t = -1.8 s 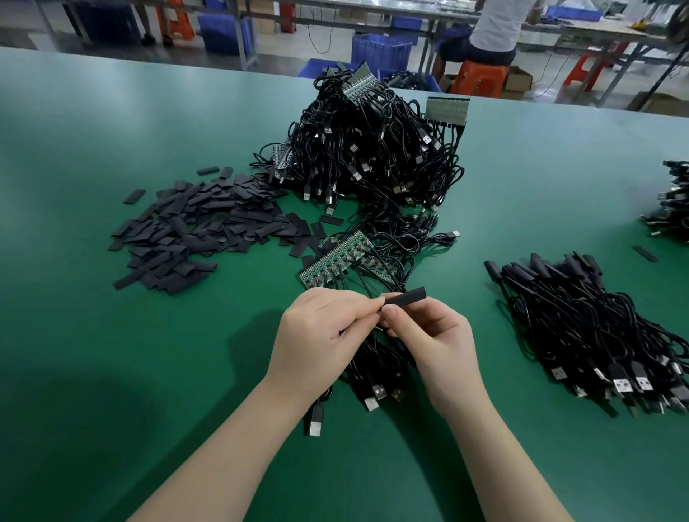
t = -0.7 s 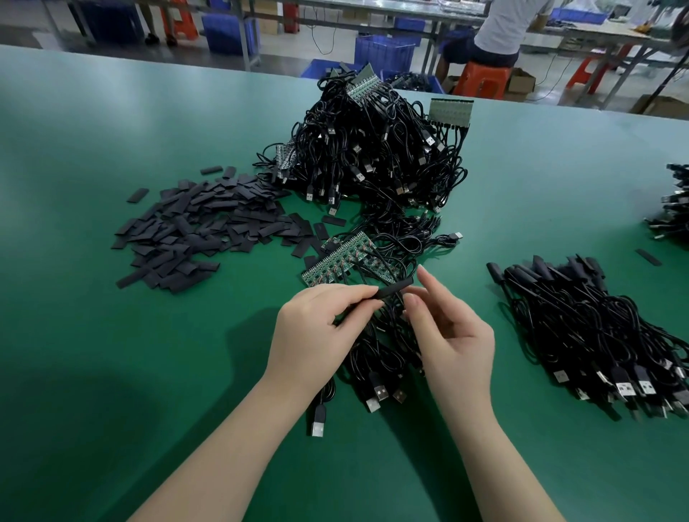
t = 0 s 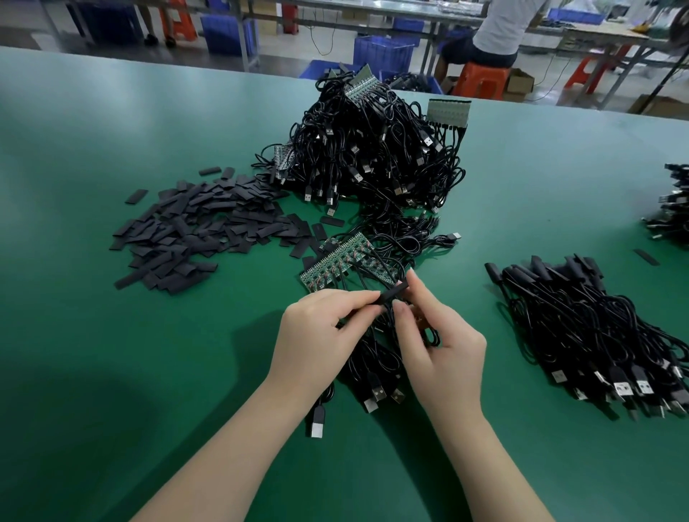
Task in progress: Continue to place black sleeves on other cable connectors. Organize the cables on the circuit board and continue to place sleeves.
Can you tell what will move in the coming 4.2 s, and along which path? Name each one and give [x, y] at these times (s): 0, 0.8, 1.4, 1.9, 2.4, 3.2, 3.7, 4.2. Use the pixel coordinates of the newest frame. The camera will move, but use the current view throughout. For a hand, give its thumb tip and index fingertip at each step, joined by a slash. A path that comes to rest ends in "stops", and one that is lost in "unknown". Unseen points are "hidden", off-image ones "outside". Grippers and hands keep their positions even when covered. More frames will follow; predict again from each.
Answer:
black sleeve: [394, 292] [441, 285] [596, 231] hidden hidden hidden hidden hidden
coiled black USB cable: [351, 316] [363, 319] [475, 277] hidden hidden hidden hidden hidden
green circuit board strip with USB cables: [336, 262] [336, 262] [336, 262] [344, 263] [338, 268] [343, 273] [364, 278] [366, 275]
left hand: [375, 307]/[377, 291] [381, 318]/[378, 313] [327, 272]/[332, 252] [337, 295]/[339, 272] [329, 286]/[302, 262] [323, 282]/[318, 242] [386, 278]/[385, 268] [390, 277]/[393, 274]
right hand: [401, 306]/[411, 270] [415, 293]/[404, 307] [537, 244]/[518, 240] [583, 287]/[601, 306] [524, 270]/[549, 253] [387, 276]/[386, 264] [393, 294]/[393, 284] [389, 280]/[393, 274]

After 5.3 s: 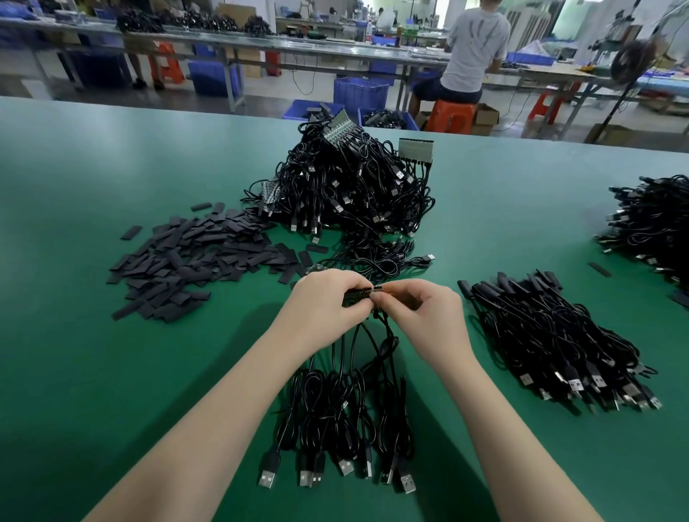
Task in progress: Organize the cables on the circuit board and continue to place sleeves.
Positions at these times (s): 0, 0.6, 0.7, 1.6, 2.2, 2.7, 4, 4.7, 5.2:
green circuit board strip with USB cables: [353, 295] [351, 295] [350, 295] [353, 297] [355, 297] [351, 299] hidden hidden [325, 314]
coiled black USB cable: hidden hidden hidden hidden hidden [412, 375] [415, 378] [443, 361] [488, 298]
coiled black USB cable: hidden hidden hidden hidden hidden [392, 334] [396, 337] [383, 343] [363, 336]
left hand: [371, 296]/[377, 288] [370, 293]/[378, 288] [370, 295]/[374, 292] [367, 296]/[369, 296] [374, 298]/[371, 293] [373, 282]/[367, 262] [397, 290]/[400, 290] [365, 269]/[367, 269] [320, 254]/[307, 239]
right hand: [373, 294]/[375, 291] [371, 290]/[373, 293] [372, 289]/[372, 293] [371, 289]/[374, 296] [375, 293]/[379, 297] [417, 277]/[411, 279] [395, 282]/[395, 286] [451, 248]/[451, 257] [514, 207]/[516, 210]

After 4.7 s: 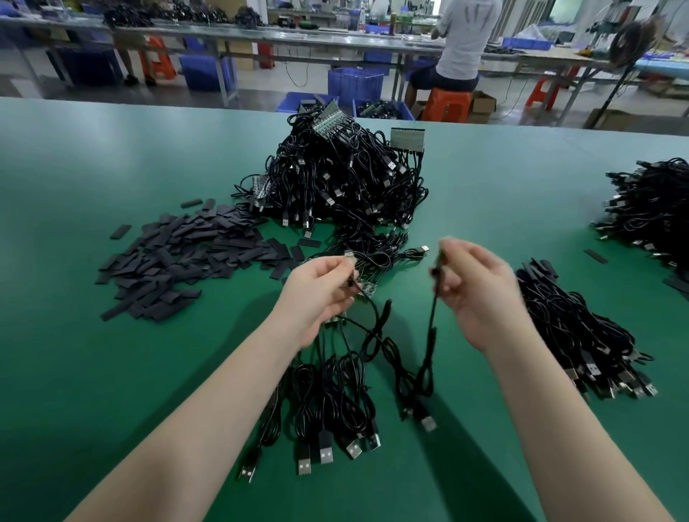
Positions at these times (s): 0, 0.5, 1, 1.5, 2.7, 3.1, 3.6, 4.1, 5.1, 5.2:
coiled black USB cable: [428, 355] [461, 291] [268, 355] [259, 355] [259, 355] [259, 355] [259, 355] [250, 361] stops
coiled black USB cable: [374, 337] [349, 330] stops
black sleeve: hidden hidden hidden hidden hidden [356, 304] [364, 312] [388, 299] stops
left hand: [355, 262]/[357, 263] [310, 248]/[297, 233] [180, 299]/[187, 293] [172, 296]/[190, 293] [377, 316]/[371, 299] [360, 312]/[364, 291] [359, 313]/[366, 300] [352, 318]/[351, 304] [352, 318]/[355, 311] [353, 317]/[356, 311]
right hand: [440, 239]/[441, 248] [500, 194]/[502, 198] [360, 315]/[365, 309] [367, 297]/[365, 289] [375, 328]/[365, 302] [366, 321]/[360, 295] [366, 321]/[361, 308] [381, 308]/[384, 300] stops

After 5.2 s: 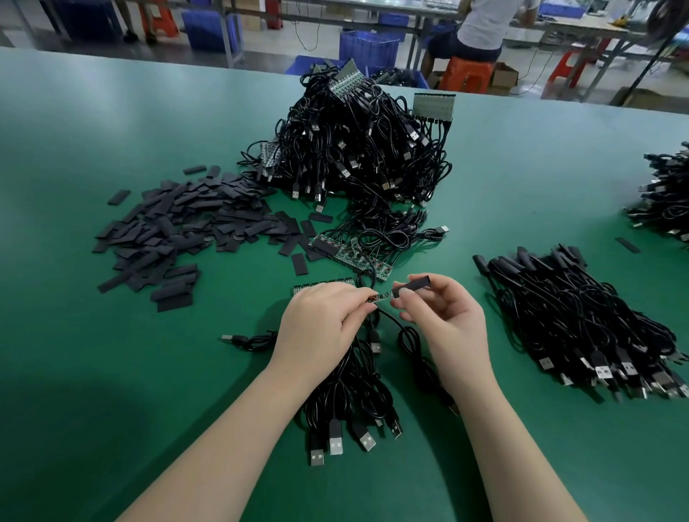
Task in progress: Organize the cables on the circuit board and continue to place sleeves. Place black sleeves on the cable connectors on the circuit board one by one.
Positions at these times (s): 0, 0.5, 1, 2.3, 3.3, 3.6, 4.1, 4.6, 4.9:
green circuit board strip with USB cables: [323, 285] [323, 285] [323, 285] [323, 285] [323, 285] [323, 285] [343, 291] [339, 282] [340, 283]
coiled black USB cable: [261, 341] [263, 341] [264, 341] [269, 339] [402, 291] [614, 201] hidden hidden hidden
coiled black USB cable: [372, 323] [372, 323] [372, 323] [372, 323] [372, 323] [372, 323] [372, 323] [365, 316] [383, 308]
black sleeve: [411, 285] [416, 286] [409, 290] [397, 289] [503, 252] [601, 170] hidden hidden hidden
left hand: [370, 303]/[372, 295] [372, 301]/[375, 294] [373, 303]/[376, 296] [372, 303]/[377, 288] [370, 287]/[357, 250] [337, 285]/[322, 240] [346, 292]/[343, 263] [336, 296]/[339, 258] [336, 295]/[342, 263]
right hand: [401, 292]/[408, 283] [403, 293]/[410, 285] [397, 296]/[406, 292] [386, 299]/[404, 262] [440, 258]/[429, 264] [614, 209]/[613, 225] [537, 281]/[571, 273] [370, 280]/[379, 278] [389, 265]/[388, 268]

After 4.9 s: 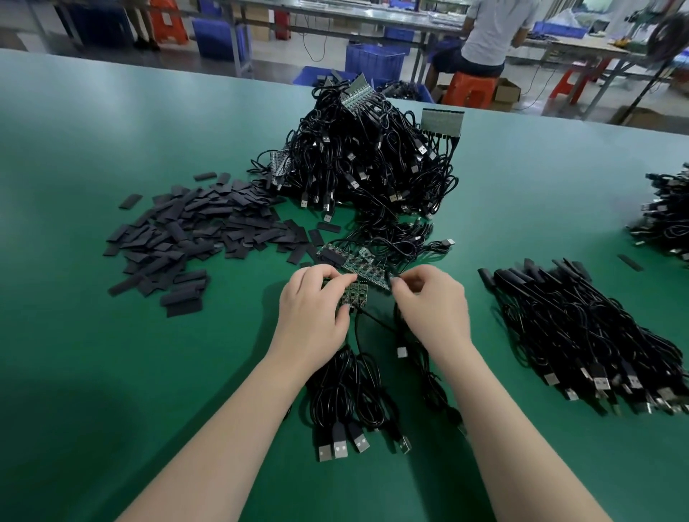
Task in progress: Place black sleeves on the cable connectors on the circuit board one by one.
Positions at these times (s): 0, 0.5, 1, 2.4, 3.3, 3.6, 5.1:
green circuit board strip with USB cables: [353, 294] [340, 290] stops
coiled black USB cable: [399, 321] [349, 297] [318, 308] [240, 315] [290, 316] [290, 318] [295, 321]
black sleeve: hidden hidden hidden [383, 284] [378, 304] [375, 306] [381, 304]
left hand: [343, 304]/[350, 272] [313, 245]/[343, 254] [357, 286]/[339, 300] [332, 288]/[346, 284] [375, 309]/[375, 299] [374, 314]/[375, 301] [362, 303]/[366, 275]
right hand: [397, 276]/[395, 279] [356, 301]/[350, 286] [339, 244]/[337, 225] [390, 274]/[389, 265] [378, 305]/[377, 301] [375, 305]/[379, 310] [385, 297]/[388, 313]

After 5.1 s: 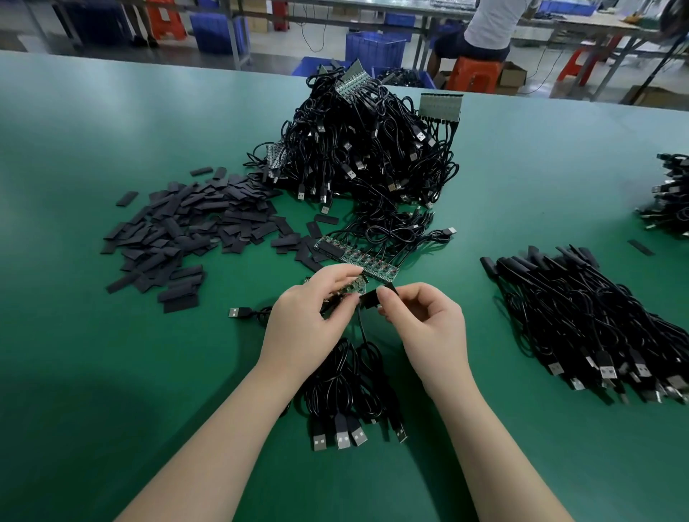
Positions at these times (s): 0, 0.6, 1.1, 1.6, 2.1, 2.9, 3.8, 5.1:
left hand: [357, 296]/[360, 267] [361, 299]/[372, 269] [366, 308]/[373, 283] [366, 307]/[367, 281] [365, 304]/[367, 280] [365, 304]/[375, 295] [359, 301]/[366, 283] [367, 303]/[379, 281]
right hand: [381, 289]/[385, 305] [385, 287]/[386, 296] [383, 290]/[387, 293] [384, 289]/[387, 294] [380, 292]/[385, 292] [373, 304]/[375, 294] [377, 295]/[380, 292] [377, 295]/[379, 288]

